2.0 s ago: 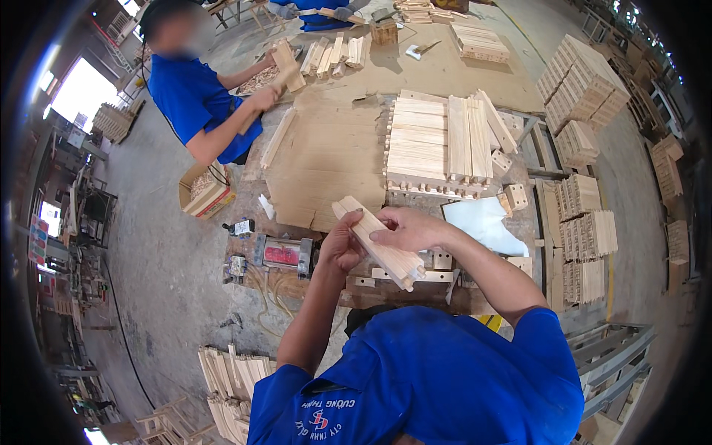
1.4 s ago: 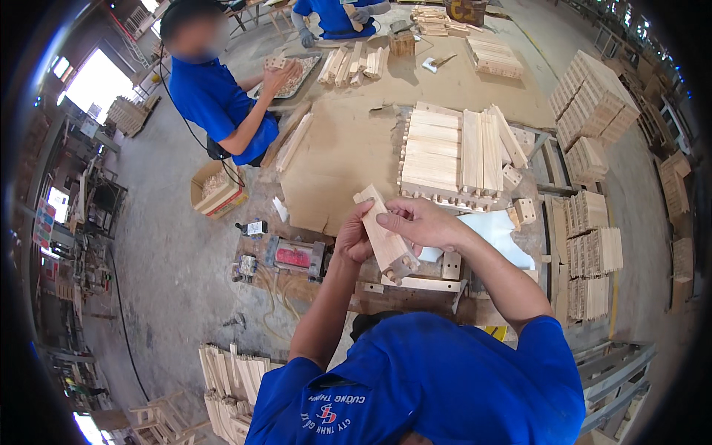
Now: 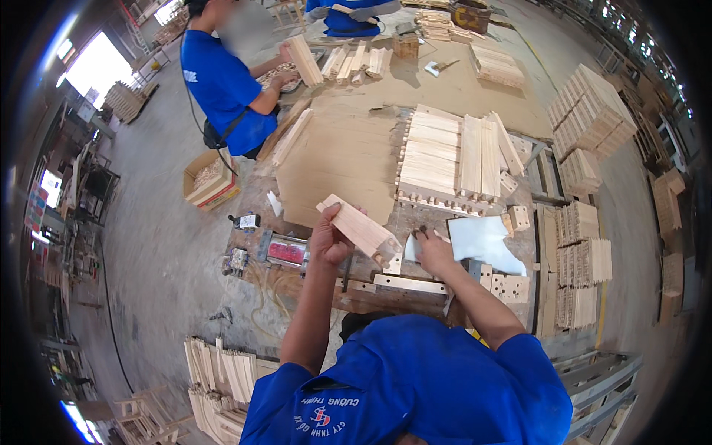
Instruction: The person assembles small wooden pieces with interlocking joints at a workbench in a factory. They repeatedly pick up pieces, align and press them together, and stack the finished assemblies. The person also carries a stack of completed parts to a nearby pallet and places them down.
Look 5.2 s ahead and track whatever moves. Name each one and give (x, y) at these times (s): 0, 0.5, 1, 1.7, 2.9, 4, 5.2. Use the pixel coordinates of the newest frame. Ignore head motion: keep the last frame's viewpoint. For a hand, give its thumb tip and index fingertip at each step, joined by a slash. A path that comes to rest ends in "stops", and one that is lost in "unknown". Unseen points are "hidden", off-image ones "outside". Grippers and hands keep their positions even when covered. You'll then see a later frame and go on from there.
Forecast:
bundle of pale wooden pieces with dowel ends: (359, 229) (367, 224) (373, 223) (362, 230) (355, 229) (387, 180) (454, 145)
small white wiping cloth: (413, 249) (413, 243) (414, 259) (402, 249) (426, 265) stops
left hand: (337, 204)/(350, 203) (344, 202)/(351, 200) (355, 201)/(358, 200) (345, 204)/(351, 204) (328, 206)/(333, 205) (380, 199)/(382, 193) (348, 224)/(353, 221)
right hand: (417, 255)/(421, 241) (418, 249)/(415, 233) (428, 258)/(420, 247) (402, 258)/(403, 248) (438, 262)/(440, 234) (396, 219)/(409, 176) (436, 152)/(459, 139)

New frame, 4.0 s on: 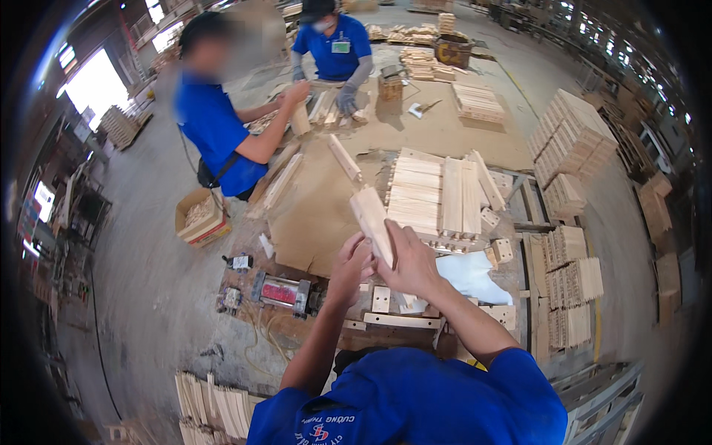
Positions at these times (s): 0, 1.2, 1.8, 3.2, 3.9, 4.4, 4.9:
bundle of pale wooden pieces with dowel ends: (373, 224) (436, 190) stops
bundle of pale wooden pieces with dowel ends: (283, 181) (283, 181) (283, 181) (289, 169) (351, 160) (343, 223) (366, 244)
left hand: (367, 242)/(369, 236) (337, 266)/(342, 263) (340, 274)/(345, 272) (288, 191)/(277, 185) (363, 179)/(349, 180) (353, 256)/(354, 259) (358, 267)/(363, 260)
right hand: (382, 260)/(393, 220) (419, 194)/(441, 180) (414, 195)/(440, 177) (425, 210)/(448, 186) (421, 208)/(444, 185) (370, 236)/(379, 216) (377, 261)/(381, 241)

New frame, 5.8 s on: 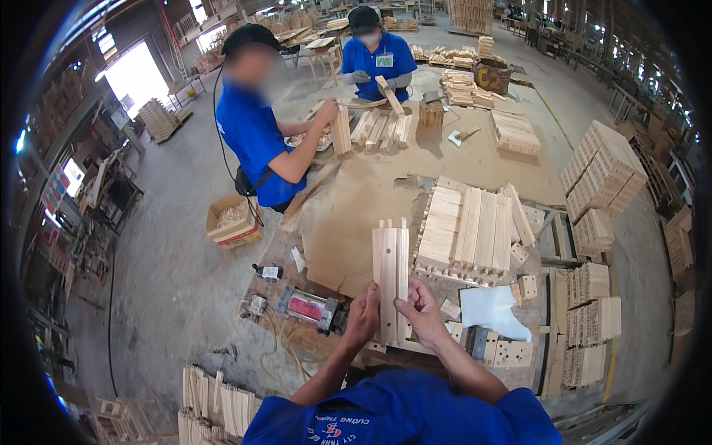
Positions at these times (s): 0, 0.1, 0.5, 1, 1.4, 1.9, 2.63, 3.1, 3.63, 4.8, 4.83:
bundle of pale wooden pieces with dowel ends: (392, 283) (385, 286) (388, 289) (385, 293) (376, 302) (386, 295) (380, 300) (374, 312) (401, 326) stops
left hand: (373, 287)/(385, 287) (375, 283)/(383, 280) (382, 278)/(390, 281) (377, 279)/(386, 278) (372, 274)/(388, 277) (380, 269)/(390, 268) (382, 279)/(386, 272) (391, 301)/(388, 297) (338, 327)/(342, 322) (228, 310)/(231, 312) (235, 309)/(237, 311)
right hand: (396, 303)/(401, 280) (393, 307)/(399, 280) (391, 311)/(400, 285) (401, 308)/(405, 291) (396, 305)/(391, 295) (398, 322)/(403, 295) (399, 324)/(403, 292) (410, 333)/(410, 302) (421, 341)/(417, 315) (397, 341)/(417, 315) (396, 341)/(417, 315)

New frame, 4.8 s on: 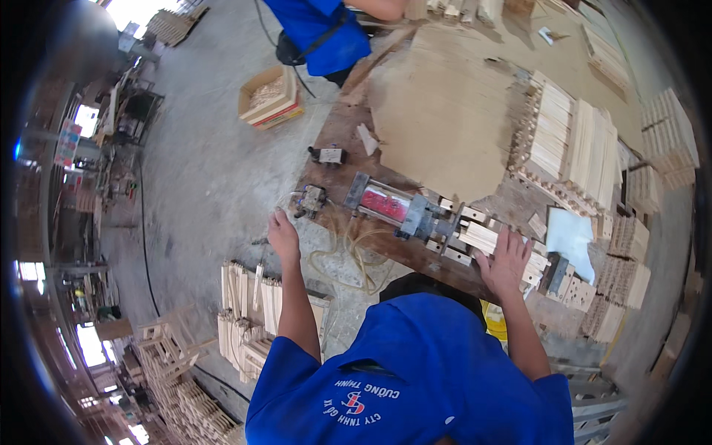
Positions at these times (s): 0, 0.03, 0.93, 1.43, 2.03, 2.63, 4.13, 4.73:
bundle of pale wooden pieces with dowel ends: (501, 250) (503, 253) (514, 254) (511, 255) (511, 257) (510, 256) (482, 210) (492, 216)
small white wiping cloth: hidden hidden (532, 282) (532, 282) hidden hidden (506, 239) (529, 213)
left hand: (276, 210)/(279, 212) (285, 208)/(286, 209) (293, 201)/(291, 207) (288, 200)/(288, 209) (301, 202)/(298, 209) (291, 203)/(298, 208) (489, 229)/(491, 196) (489, 233)/(501, 191)
right hand: (480, 253)/(506, 226) (479, 253)/(506, 226) (483, 255)/(517, 228) (482, 264)/(513, 230) (494, 268)/(510, 231) (501, 267)/(512, 237) (505, 245)/(513, 234) (530, 221)/(538, 210)

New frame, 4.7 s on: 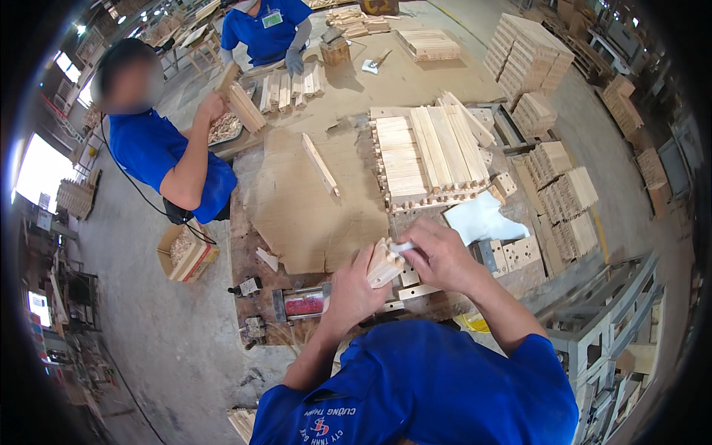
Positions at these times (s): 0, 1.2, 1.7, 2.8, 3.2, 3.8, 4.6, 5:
bundle of pale wooden pieces with dowel ends: (382, 266) (354, 260) (354, 263) (325, 250) (316, 265) (315, 263) (328, 259) (329, 258)
small white wiping cloth: (402, 247) (404, 252) (420, 248) (414, 257) (413, 257) (420, 253) (374, 281) (366, 290)
left hand: (388, 279)/(376, 243) (368, 275)/(358, 244) (361, 267)/(348, 233) (287, 236)/(297, 230) (285, 231)/(299, 219) (286, 228)/(302, 211) (296, 227)/(312, 213) (300, 224)/(316, 212)
right hand: (406, 253)/(405, 241) (415, 256)/(407, 248) (423, 252)/(423, 244) (416, 262)/(417, 253) (412, 262)/(414, 253) (419, 257)/(421, 249) (388, 278)/(372, 273) (380, 286)/(364, 279)

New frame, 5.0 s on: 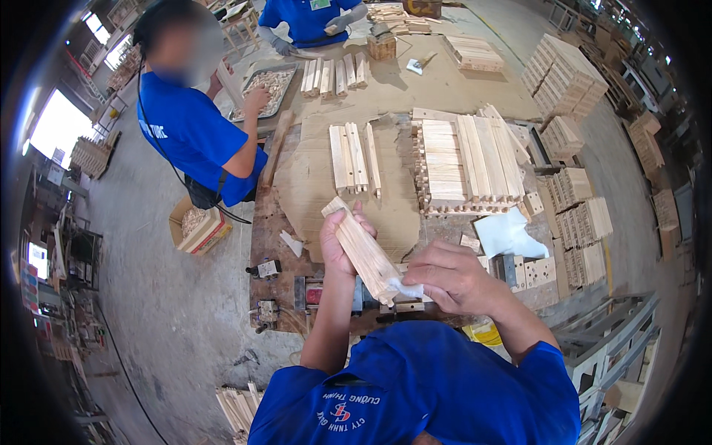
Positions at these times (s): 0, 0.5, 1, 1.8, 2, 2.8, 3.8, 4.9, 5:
bundle of pale wooden pieces with dowel ends: (363, 250) (358, 250) (354, 249) (351, 238) (342, 251) (346, 250) (378, 205) (449, 150) (453, 149)
small white wiping cloth: (408, 288) (409, 288) (424, 272) (400, 295) (442, 261) (390, 281) hidden hidden hidden
left hand: (340, 212)/(355, 202) (334, 210)/(350, 200) (328, 209)/(344, 200) (326, 209)/(334, 196) (311, 214)/(327, 197) (315, 217)/(330, 197) (378, 187)/(380, 177) (354, 183)/(340, 180) (370, 180)/(349, 172)
right hand: (423, 286)/(412, 278) (426, 282)/(412, 276) (436, 275)/(427, 265) (423, 289)/(407, 284) (454, 262)/(440, 255) (398, 281)/(391, 273) (397, 246)/(402, 208) (439, 175)/(450, 155) (437, 196)/(446, 178)

